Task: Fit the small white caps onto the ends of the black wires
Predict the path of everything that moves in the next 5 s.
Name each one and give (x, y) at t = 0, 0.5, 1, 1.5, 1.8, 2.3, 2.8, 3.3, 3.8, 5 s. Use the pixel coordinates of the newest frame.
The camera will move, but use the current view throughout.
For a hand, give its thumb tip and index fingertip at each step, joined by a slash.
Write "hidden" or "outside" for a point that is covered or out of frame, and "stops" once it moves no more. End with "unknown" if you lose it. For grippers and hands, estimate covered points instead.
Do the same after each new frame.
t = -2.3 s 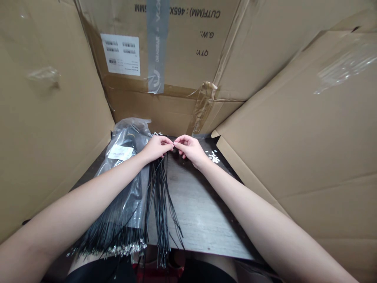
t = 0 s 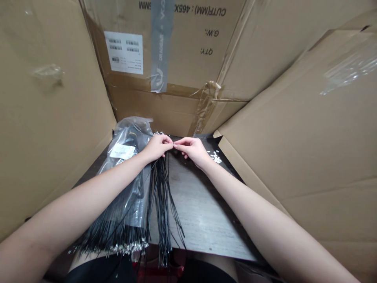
right hand: (173, 146)/(174, 145) (173, 144)/(175, 143) (174, 145)/(175, 144) (173, 146)/(175, 146) (174, 146)/(176, 146) (173, 145)/(173, 143) (178, 138)/(180, 141) (175, 142)/(176, 141) stops

